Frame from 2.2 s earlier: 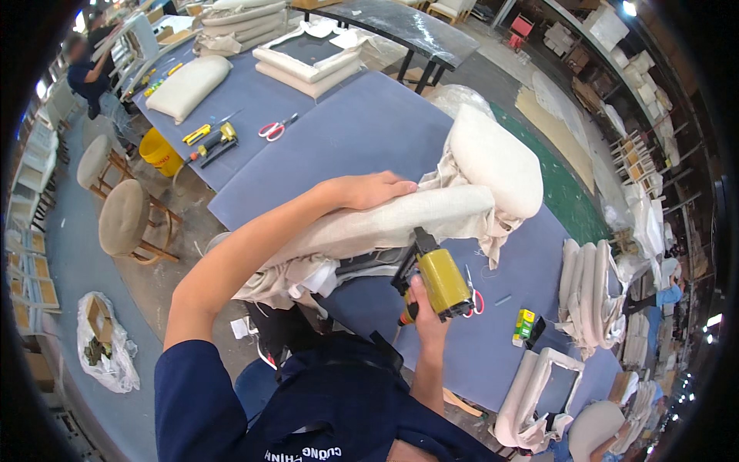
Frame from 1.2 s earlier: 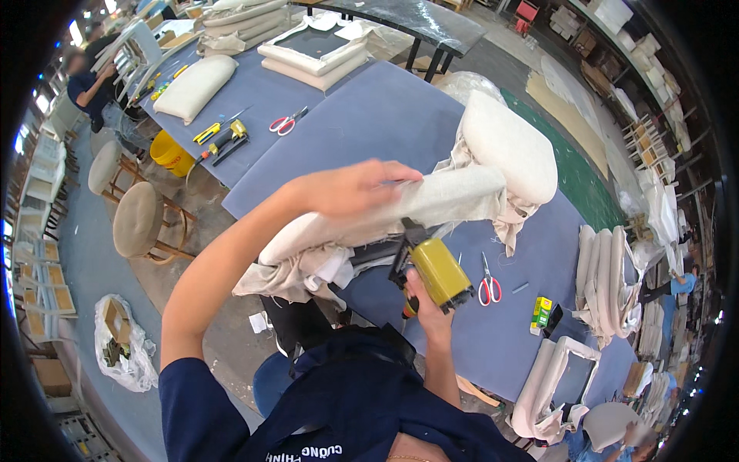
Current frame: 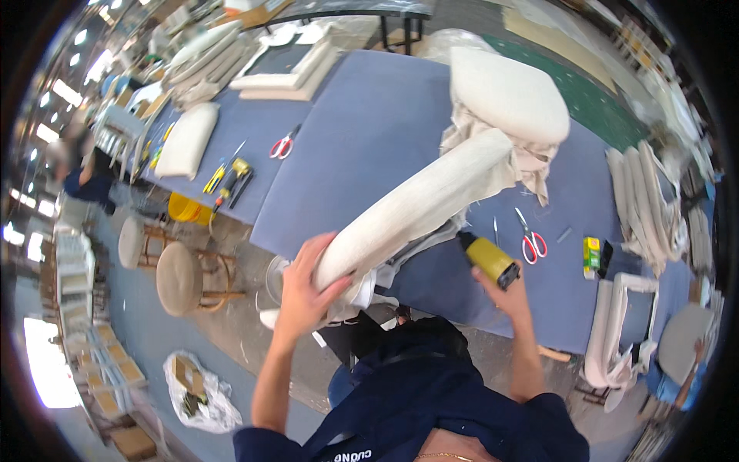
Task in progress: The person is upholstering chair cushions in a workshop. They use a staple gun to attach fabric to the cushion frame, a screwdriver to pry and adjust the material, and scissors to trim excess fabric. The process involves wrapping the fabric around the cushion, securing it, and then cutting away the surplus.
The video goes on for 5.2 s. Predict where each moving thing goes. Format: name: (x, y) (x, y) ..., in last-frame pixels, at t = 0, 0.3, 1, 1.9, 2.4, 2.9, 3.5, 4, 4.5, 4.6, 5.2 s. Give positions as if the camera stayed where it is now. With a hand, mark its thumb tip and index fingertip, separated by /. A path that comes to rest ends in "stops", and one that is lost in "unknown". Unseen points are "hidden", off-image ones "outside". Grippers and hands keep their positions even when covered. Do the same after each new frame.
beige upholstered seat cushion: (406, 219) (412, 236) (418, 257) (385, 223) (381, 221) (385, 224) (427, 204) (436, 169) (431, 169) (426, 191) (448, 208)
yellow pneumatic staple gun: (490, 261) (524, 271) stops
left hand: (352, 278)/(333, 234) (310, 307)/(323, 276) (334, 292)/(329, 286) (379, 299)/(349, 260) (374, 239)/(372, 212) (323, 234)/(307, 223) (364, 218)/(372, 219) (436, 277)/(405, 214) (447, 267)/(416, 187) (459, 214)/(419, 128) (496, 100)/(494, 100)
right hand: (472, 276)/(487, 261) (524, 280)/(528, 268) (542, 164)/(507, 144) (458, 266)/(455, 265) (439, 209)/(450, 209) (439, 193)/(440, 197) (456, 184)/(480, 199) (423, 220)/(407, 196) (447, 87)/(436, 77) (443, 89)/(431, 84) (499, 99)/(481, 102)

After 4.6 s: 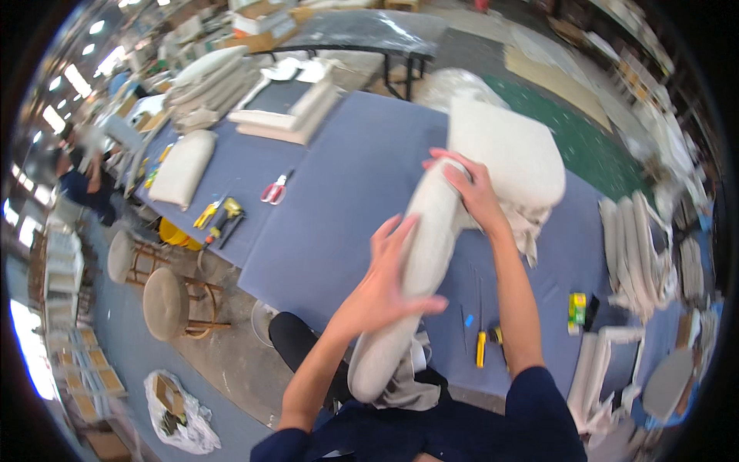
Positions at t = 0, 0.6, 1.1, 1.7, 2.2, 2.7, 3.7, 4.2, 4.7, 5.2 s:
beige upholstered seat cushion: (413, 277) (435, 285) (349, 335) (404, 288) (360, 278) (336, 274) (354, 280) (359, 280) (360, 279) (365, 279)
red and white handled scissors: (515, 300) (515, 300) (515, 300) (515, 300) (515, 300) (515, 300) (513, 296) (512, 297) (526, 286) (464, 347)
left hand: (443, 305)/(413, 215) (495, 179)/(493, 176) (380, 227)/(379, 207) (424, 148)/(408, 148) (327, 300)/(287, 265) (366, 308)/(371, 287) (424, 341)/(429, 330) (421, 352)/(424, 346) (417, 341)/(422, 335) (415, 342)/(423, 335)
right hand: (443, 169)/(431, 158) (498, 174)/(480, 173) (358, 266)/(354, 222) (428, 341)/(449, 309) (481, 250)/(466, 240) (438, 241)/(430, 236) (518, 310)/(522, 298) (515, 311)/(520, 298) (512, 288)/(513, 289) (453, 358)/(456, 382)

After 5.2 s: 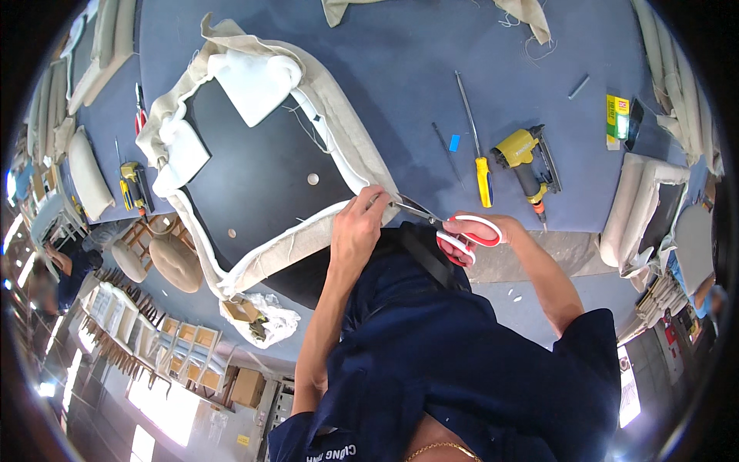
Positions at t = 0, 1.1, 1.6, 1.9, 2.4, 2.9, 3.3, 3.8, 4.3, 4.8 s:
red and white handled scissors: (448, 226) (452, 230) (453, 231) (454, 226) (453, 226) (453, 228) (443, 240) (419, 267) (410, 231) (402, 225)
left hand: (379, 210)/(386, 198) (361, 216)/(380, 192) (377, 200)/(383, 195) (381, 209)/(396, 193) (384, 200)/(394, 192) (379, 210)/(391, 195) (377, 222)/(388, 202) (364, 229)/(370, 215) (353, 205)/(350, 197) (354, 208)/(355, 201)
right hand: (441, 224)/(454, 253) (444, 217)/(457, 252) (446, 212)/(455, 250) (447, 211)/(457, 250) (445, 212)/(457, 250) (441, 214)/(453, 249) (432, 217)/(443, 258) (410, 218)/(419, 267) (404, 191)/(424, 233) (386, 187)/(419, 220)

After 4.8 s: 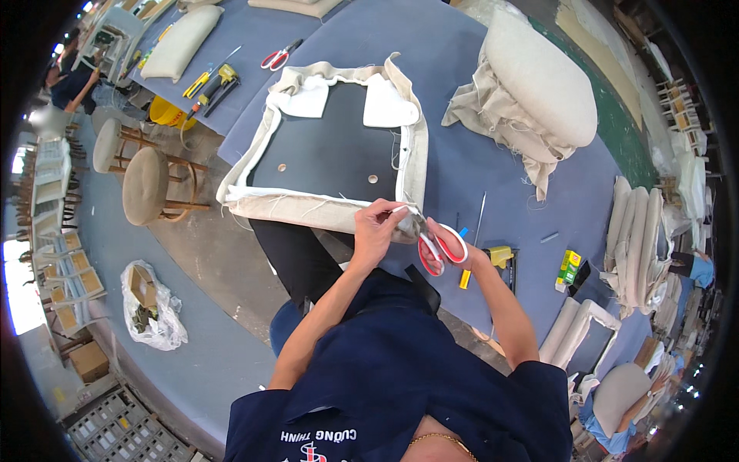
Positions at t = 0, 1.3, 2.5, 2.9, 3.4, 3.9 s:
red and white handled scissors: (430, 238) (470, 219) (464, 222) (468, 222) (460, 220) (473, 242)
left hand: (406, 211)/(407, 209) (225, 203)/(227, 203) (329, 218)/(299, 192) (348, 217)/(329, 190) (372, 238)/(372, 229) (370, 248)/(369, 238)
right hand: (428, 215)/(430, 253) (463, 224)/(476, 223) (438, 239)/(455, 222) (457, 239)/(475, 223) (449, 236)/(469, 224) (454, 248)/(460, 242)

